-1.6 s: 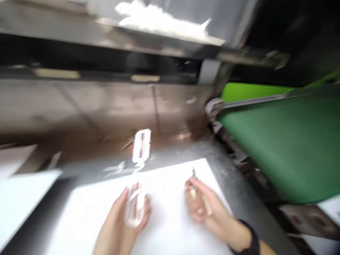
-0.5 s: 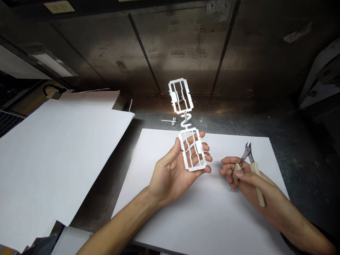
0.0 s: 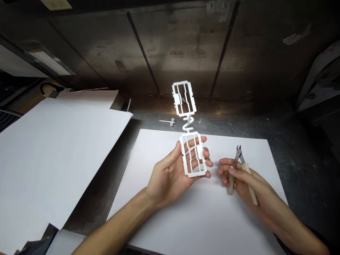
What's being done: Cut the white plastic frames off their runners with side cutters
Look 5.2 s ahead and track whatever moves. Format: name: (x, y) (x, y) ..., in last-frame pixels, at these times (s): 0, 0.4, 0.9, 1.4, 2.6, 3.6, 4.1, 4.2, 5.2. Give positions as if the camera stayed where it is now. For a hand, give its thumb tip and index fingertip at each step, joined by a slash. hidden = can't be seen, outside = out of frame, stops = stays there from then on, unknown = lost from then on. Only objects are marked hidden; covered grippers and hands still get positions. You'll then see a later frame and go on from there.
side cutters with cream handles: (240, 168) (240, 165) (242, 169) (252, 163) (270, 164) (265, 162) (261, 164) (261, 163) (235, 179)
white plastic frame: (193, 154) (194, 164) (193, 163) (187, 157) (185, 153) (192, 164) (196, 174) (196, 173) (201, 164)
white plastic frame: (184, 98) (194, 96) (197, 99) (192, 101) (184, 111) (198, 105) (216, 113) (216, 114) (245, 129)
white S-shaped plastic runner: (188, 124) (194, 133) (195, 135) (189, 128) (184, 128) (195, 133) (205, 145) (204, 146) (220, 151)
left hand: (181, 141)/(207, 140) (182, 147)/(214, 154) (182, 146)/(210, 155) (179, 138)/(206, 149) (174, 135)/(198, 137) (177, 139)/(209, 148) (183, 148)/(210, 163) (181, 148)/(210, 165) (217, 165)/(216, 154)
right hand: (229, 165)/(220, 164) (232, 162)/(221, 162) (229, 163)/(220, 168) (236, 160)/(239, 177) (236, 167)/(261, 187) (235, 167)/(257, 184) (234, 165)/(252, 181) (234, 166)/(251, 181) (230, 182)/(224, 178)

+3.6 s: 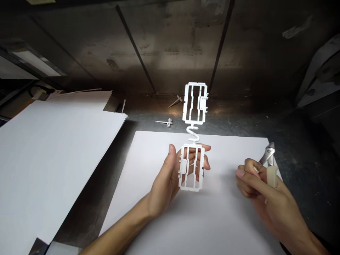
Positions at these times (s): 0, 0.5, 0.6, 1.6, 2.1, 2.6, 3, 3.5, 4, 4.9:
side cutters with cream handles: (268, 163) (264, 164) (264, 164) (237, 181) (240, 179) (240, 181) (239, 186) (239, 190) (235, 191) (230, 189)
white plastic frame: (191, 168) (196, 178) (195, 177) (201, 166) (199, 168) (202, 171) (204, 176) (204, 179) (204, 179) (202, 177)
white plastic frame: (195, 103) (216, 112) (217, 112) (247, 128) (236, 138) (242, 141) (247, 151) (246, 156) (244, 158) (239, 157)
white S-shaped plastic runner: (193, 134) (204, 146) (203, 147) (221, 152) (216, 156) (221, 159) (224, 166) (224, 169) (223, 170) (220, 169)
left hand: (173, 142)/(208, 150) (180, 150)/(210, 165) (179, 151)/(210, 167) (218, 168)/(216, 155) (218, 173)/(216, 149) (219, 176)/(221, 156) (221, 183)/(227, 162) (221, 185)/(226, 167) (220, 188)/(225, 169) (217, 182)/(219, 167)
right hand: (237, 169)/(260, 186) (235, 167)/(255, 183) (236, 167)/(254, 182) (232, 184)/(225, 180) (230, 184)/(226, 183) (229, 187)/(229, 190) (226, 189)/(226, 195) (226, 192)/(240, 208) (220, 191)/(230, 209) (215, 189)/(226, 207)

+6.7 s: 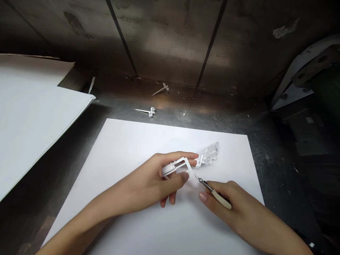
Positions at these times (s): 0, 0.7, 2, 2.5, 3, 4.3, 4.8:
side cutters with cream handles: (213, 192) (232, 165) (251, 156) (247, 157) (243, 159) (239, 165) (245, 161)
white plastic frame: (177, 168) (173, 158) (168, 155) (144, 166) (176, 166) (180, 170) (175, 163)
white plastic frame: (211, 153) (214, 162) (220, 164) (218, 166) (214, 169) (208, 181) (213, 168)
white S-shaped plastic runner: (200, 161) (199, 158) (224, 144) (224, 143) (223, 141) (210, 145) (217, 137)
left hand: (196, 173)/(199, 160) (192, 161)/(193, 153) (164, 131)/(176, 136) (162, 140)/(153, 152) (205, 173)/(179, 169) (207, 164)/(202, 173) (196, 156)/(192, 166)
right hand: (201, 191)/(215, 212) (222, 163)/(220, 162) (228, 160)/(229, 164) unknown

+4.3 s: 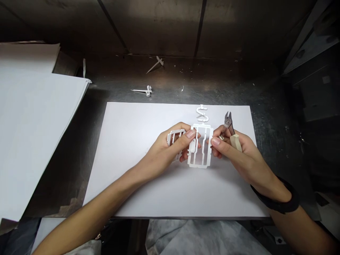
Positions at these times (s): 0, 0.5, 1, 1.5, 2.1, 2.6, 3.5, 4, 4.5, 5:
side cutters with cream handles: (231, 132) (238, 128) (238, 134) (233, 125) (228, 137) (237, 126) (225, 146) (223, 149) (218, 152) (216, 152)
white plastic frame: (176, 140) (171, 135) (170, 152) (159, 157) (185, 150) (175, 144) (167, 145) (168, 146) (171, 145) (171, 144)
white plastic frame: (200, 146) (205, 136) (182, 138) (164, 134) (201, 146) (198, 145) (192, 140) (192, 143) (189, 146) (188, 146)
white S-shaped plastic runner: (202, 114) (209, 106) (187, 105) (178, 93) (210, 118) (215, 119) (214, 124) (215, 129) (209, 134) (208, 135)
left hand: (199, 132)/(197, 142) (189, 126)/(188, 137) (193, 137)/(187, 140) (161, 130)/(166, 136) (205, 155)/(195, 147) (201, 144)/(198, 146) (193, 144)/(200, 139) (197, 147)/(204, 137) (197, 147)/(204, 144) (197, 147)/(204, 148)
right hand: (211, 139)/(213, 146) (216, 130)/(218, 139) (217, 139)/(209, 133) (217, 131)/(212, 129) (211, 137)/(212, 139) (220, 134)/(218, 135) (212, 152)/(216, 153) (210, 154)/(218, 163) (204, 155)/(209, 164) (203, 155)/(211, 165)

